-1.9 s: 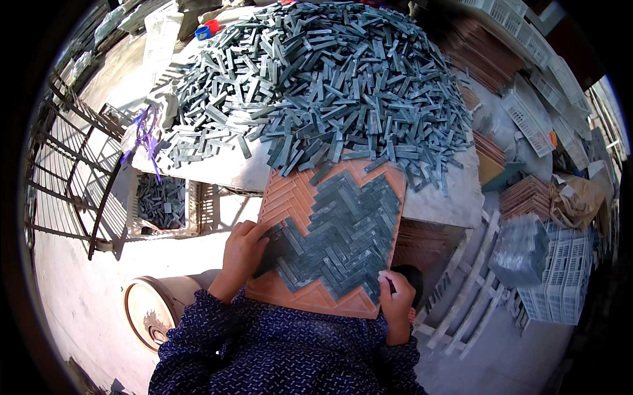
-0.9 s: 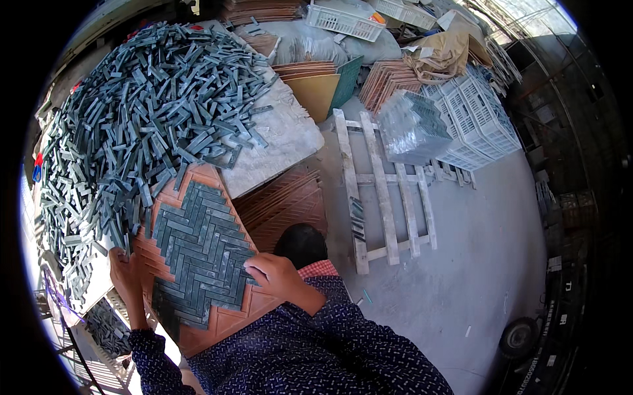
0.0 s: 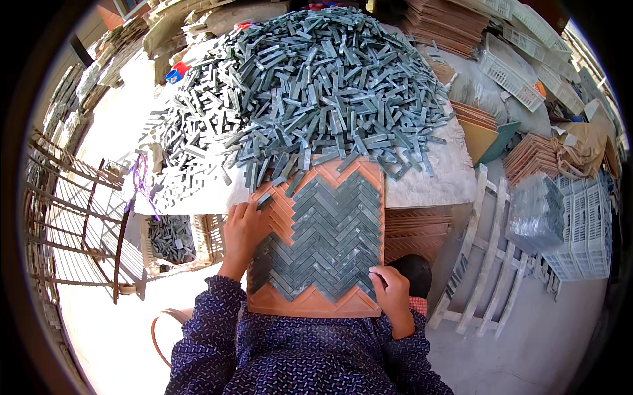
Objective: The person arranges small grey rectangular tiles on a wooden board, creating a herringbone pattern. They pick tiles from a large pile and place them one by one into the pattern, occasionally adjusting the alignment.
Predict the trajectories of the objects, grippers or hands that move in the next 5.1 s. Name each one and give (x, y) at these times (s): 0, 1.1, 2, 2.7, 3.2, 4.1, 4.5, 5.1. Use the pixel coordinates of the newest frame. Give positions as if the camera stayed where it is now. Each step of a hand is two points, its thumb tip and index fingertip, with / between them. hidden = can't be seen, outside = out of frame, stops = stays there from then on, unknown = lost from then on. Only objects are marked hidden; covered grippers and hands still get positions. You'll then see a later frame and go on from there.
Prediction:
grey rectangular tile: (265, 202) (268, 208) (284, 222) (289, 237) hidden hidden hidden hidden
grey rectangular tile: hidden hidden hidden hidden (260, 181) (270, 226) stops
grey rectangular tile: hidden hidden hidden hidden hidden hidden (263, 178) (257, 193)
left hand: (259, 214)/(257, 203) (266, 241)/(263, 234) (277, 219)/(287, 216) (285, 227)/(293, 225) (266, 188)/(254, 182) (263, 237)/(261, 228) (252, 193)/(245, 187) (263, 206)/(254, 198)

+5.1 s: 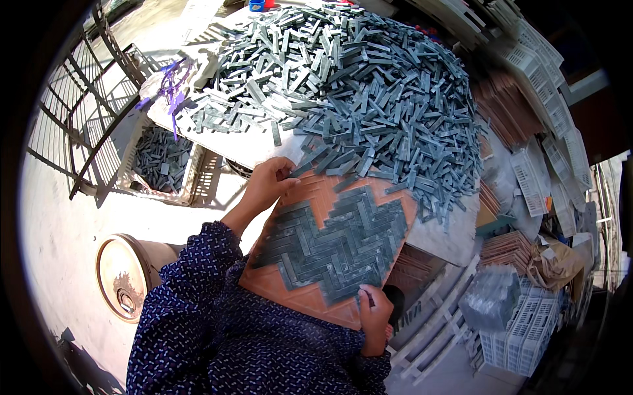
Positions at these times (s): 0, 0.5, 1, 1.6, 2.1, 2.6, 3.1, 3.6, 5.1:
grey rectangular tile: (301, 169) (297, 199) stops
grey rectangular tile: hidden hidden hidden hidden hidden (235, 242) (249, 253) (248, 254) (210, 233)
left hand: (295, 183)/(290, 171) (288, 205)/(287, 196) (285, 197)/(284, 194) (286, 217)/(283, 207) (282, 212)/(281, 205) (244, 254)/(250, 240) (259, 266)/(261, 258) (256, 265)/(260, 257) (225, 245)/(226, 242)
right hand: (361, 291)/(364, 286) (360, 291)/(363, 286) (362, 292)/(364, 287) (358, 292)/(361, 287) (355, 285)/(358, 279) (293, 266)/(291, 259) (283, 264)/(284, 255) (274, 265)/(275, 259) (309, 269)/(308, 261)

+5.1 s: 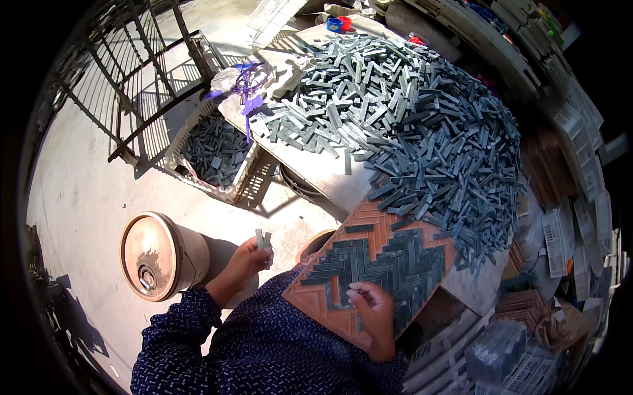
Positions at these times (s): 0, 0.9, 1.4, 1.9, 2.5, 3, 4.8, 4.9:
grey rectangular tile: hidden hidden (373, 188) (346, 233) (334, 238) hidden (368, 280) (372, 276)
left hand: (271, 254)/(272, 251) (323, 151)/(322, 147) (369, 199)/(372, 186) (336, 236)/(343, 235) (332, 238)/(337, 233) (332, 231)/(332, 228) (349, 265)/(359, 252) (346, 260)/(356, 246)
right hand: (350, 294)/(350, 285) (370, 310)/(371, 303) (375, 318)/(378, 312) (377, 317)/(378, 311) (377, 317)/(380, 312) (378, 317)/(381, 312) (369, 287)/(377, 276) (369, 285)/(377, 273)

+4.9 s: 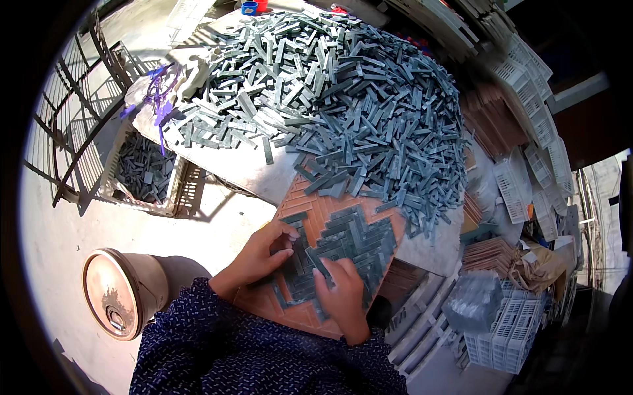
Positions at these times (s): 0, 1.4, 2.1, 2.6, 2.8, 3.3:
grey rectangular tile: (318, 266) (307, 264) (286, 289) (284, 284) stops
left hand: (288, 254)/(294, 238) (245, 250)/(248, 243) (254, 263)/(259, 257) (259, 269)/(262, 266) stops
right hand: (317, 275)/(323, 262) (310, 273)/(311, 263) (293, 285)/(294, 276) (282, 285)/(289, 279) (287, 285)/(290, 279) (287, 283)/(290, 282)

